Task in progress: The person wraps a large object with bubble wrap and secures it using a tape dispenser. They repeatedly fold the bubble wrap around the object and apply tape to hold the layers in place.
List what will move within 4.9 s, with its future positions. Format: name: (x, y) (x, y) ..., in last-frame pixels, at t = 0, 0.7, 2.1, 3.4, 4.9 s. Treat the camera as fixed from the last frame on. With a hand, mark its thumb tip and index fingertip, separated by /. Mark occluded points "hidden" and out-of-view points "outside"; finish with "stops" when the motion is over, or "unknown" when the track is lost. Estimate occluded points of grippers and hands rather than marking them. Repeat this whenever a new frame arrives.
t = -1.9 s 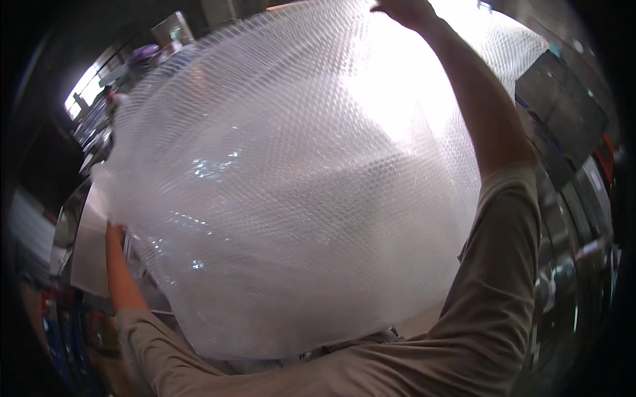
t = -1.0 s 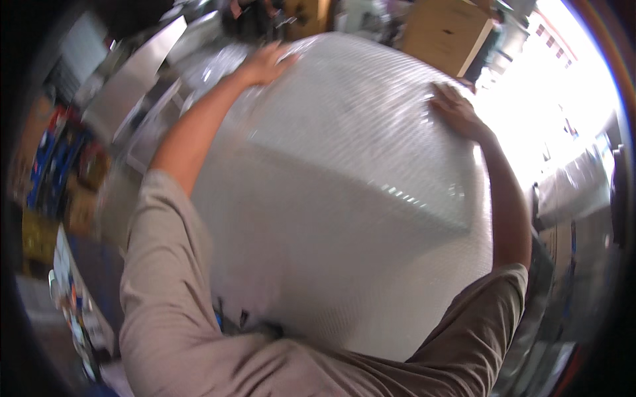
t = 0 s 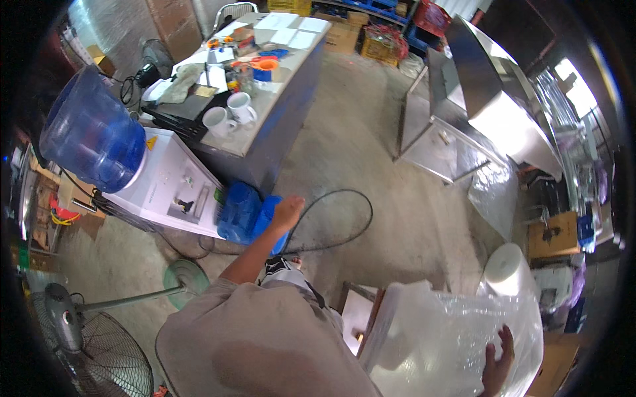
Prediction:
large bubble wrap sheet: (452, 342) (452, 342) (452, 342) (452, 342) (423, 391)
blue and orange tape dispenser: (262, 67) (260, 68) (403, 246) (515, 337) (514, 353)
left hand: (302, 202)/(301, 203) (234, 264)/(234, 262) (491, 263)/(487, 267) (532, 296)/(530, 295) outside
right hand: (488, 348)/(503, 330) (275, 81)/(273, 71) (405, 246)/(392, 238) (516, 330)/(510, 331) (533, 347)/(533, 351)

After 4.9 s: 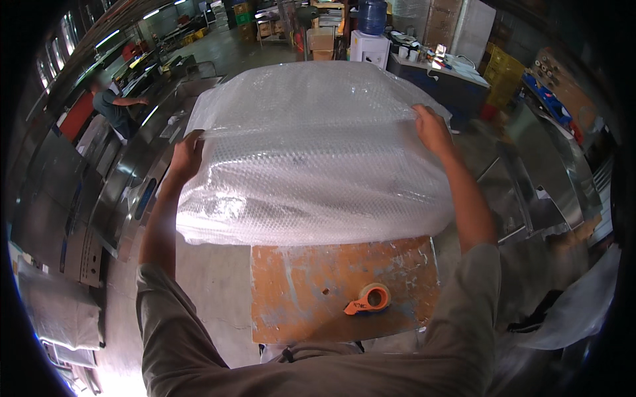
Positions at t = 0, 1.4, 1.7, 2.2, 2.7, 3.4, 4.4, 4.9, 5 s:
large bubble wrap sheet: (313, 154) (309, 180) (314, 168) (304, 172) (292, 165) (305, 167) stops
blue and orange tape dispenser: (370, 299) (368, 302) (358, 302) (261, 69) (280, 73) (291, 164) (309, 213) (313, 243) (310, 250)
left hand: (202, 140)/(199, 126) (288, 138)/(303, 113) (283, 148)/(299, 118) (295, 64)/(306, 57) (304, 79)/(317, 70) (300, 79)/(312, 69) (304, 165)/(313, 132) (310, 156)/(309, 138) (312, 156)/(310, 137)
right hand: (418, 119)/(414, 106) (378, 321)/(383, 300) (357, 314)/(370, 301) (314, 57)/(322, 78) (318, 68)/(315, 78) (333, 164)/(328, 192) (326, 189)/(325, 212) (337, 233)/(326, 246) (338, 244)/(324, 256)

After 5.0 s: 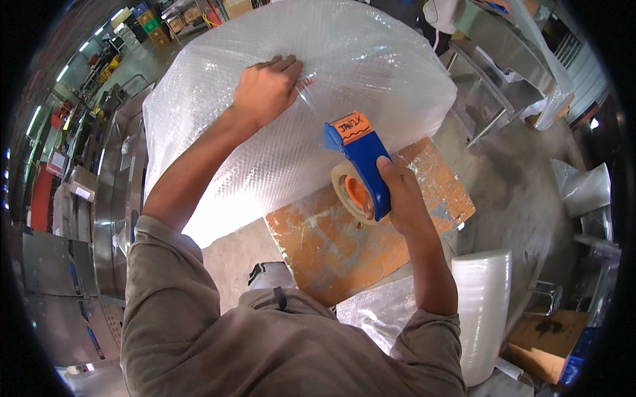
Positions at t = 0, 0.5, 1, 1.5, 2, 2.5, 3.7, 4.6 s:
large bubble wrap sheet: (293, 109) (292, 115) (292, 118) (294, 119) (291, 105) (295, 106) (259, 129) (259, 129)
blue and orange tape dispenser: (359, 167) (365, 157) (358, 178) (332, 172) (329, 171) (333, 182) (250, 277) (206, 273)
left hand: (304, 82)/(294, 65) (296, 147)/(324, 118) (297, 132)/(332, 99) (289, 133)/(322, 101) (274, 133)/(302, 114) (293, 160)/(319, 128) (232, 261)/(244, 260) (169, 209)/(176, 209)
right hand: (381, 150)/(365, 175) (383, 147)/(370, 173) (370, 176)/(358, 193) (341, 171)/(335, 181) (336, 171)/(332, 181) (338, 178)/(335, 184) (254, 288)/(261, 271) (207, 291)/(211, 283)

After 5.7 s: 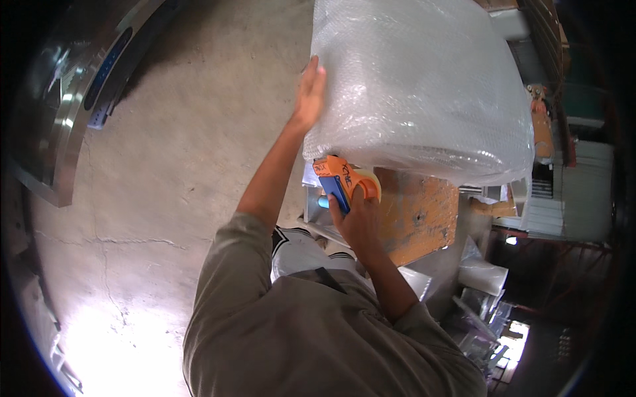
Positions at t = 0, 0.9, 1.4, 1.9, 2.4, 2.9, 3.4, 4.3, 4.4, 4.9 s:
large bubble wrap sheet: (417, 94) (387, 93) (397, 88) (397, 88) (404, 80) (391, 72) (420, 87) stops
blue and orange tape dispenser: (345, 183) (410, 180) (439, 184) (455, 186) (465, 184) (466, 182) (431, 230) (460, 241) (484, 234) (525, 179)
left hand: (324, 66)/(315, 56) (267, 91)/(278, 80) (230, 129)/(224, 124) (427, 210)/(426, 209) (450, 184)/(457, 182) (450, 187)/(453, 182) (459, 212)/(465, 207) (505, 130)/(501, 114) (539, 179)/(531, 156) (542, 151)/(534, 154)
right hand: (331, 198)/(355, 190) (402, 187)/(414, 184) (431, 191)/(437, 189) (451, 191)/(456, 189) (461, 190)/(465, 186) (469, 182)/(464, 185) (432, 232)/(434, 227) (461, 245)/(454, 240) (483, 244)/(480, 234) (526, 193)/(524, 186)

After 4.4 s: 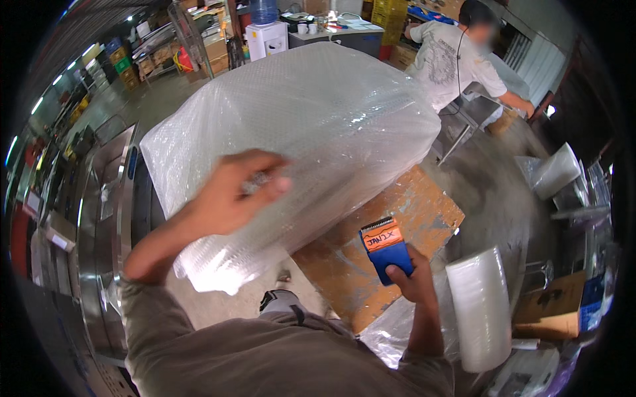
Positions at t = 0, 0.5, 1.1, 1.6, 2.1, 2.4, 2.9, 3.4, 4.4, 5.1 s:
large bubble wrap sheet: (283, 149) (283, 149) (283, 149) (283, 149) (278, 160) (279, 160) (288, 162) (292, 158) (294, 172) (309, 141)
blue and orange tape dispenser: (388, 250) (319, 183) (328, 162) (336, 188) (339, 190) (342, 198) (345, 204) (331, 227) (321, 245) (351, 248)
left hand: (292, 187)/(286, 163) (297, 130)/(308, 139) (250, 75)/(250, 70) (256, 85)/(253, 68) (295, 174)/(294, 151) (289, 165)/(289, 149) (291, 166)/(295, 147) (292, 169)/(294, 150) (312, 214)/(322, 188) (295, 243)/(311, 227)
right hand: (385, 267)/(389, 251) (313, 209)/(334, 186) (330, 157)/(340, 182) (339, 181)/(343, 206) (345, 185)/(345, 207) (353, 193)/(345, 210) (352, 196)/(345, 213) (334, 228)/(331, 236) (323, 242)/(324, 254) (323, 255)/(335, 246)

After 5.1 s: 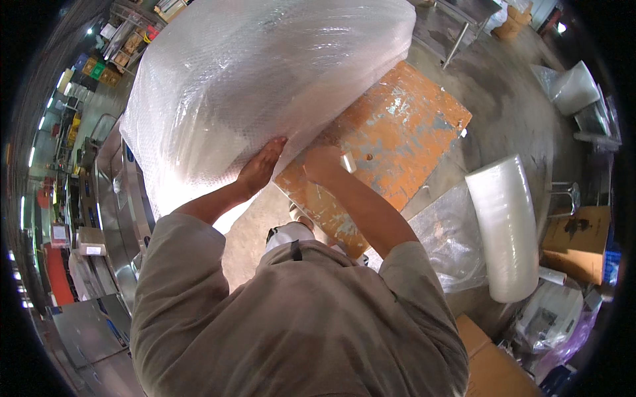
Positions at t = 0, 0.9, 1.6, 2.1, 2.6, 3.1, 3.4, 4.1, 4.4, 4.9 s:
large bubble wrap sheet: (253, 94) (253, 94) (253, 94) (253, 94) (253, 94) (264, 64) (274, 62) (278, 63) (280, 59) (270, 81)
blue and orange tape dispenser: (333, 162) (354, 155) (364, 54) outside outside (356, 13) (370, 17) (367, 81) (350, 113) (362, 133)
left hand: (269, 167)/(281, 146) (339, 125)/(343, 134) (340, 13)/(350, 27) outside outside (304, 22)/outside (309, 17)/outside (301, 9)/outside (300, 8)/outside (336, 120)/(346, 100)
right hand: (302, 174)/(316, 162) (354, 162)/(353, 160) (365, 62)/(366, 63) outside/(369, 19) outside/(355, 10) outside/(365, 28) outside/(372, 29) (372, 76)/(368, 93) (351, 106)/(349, 116) (358, 125)/(366, 131)

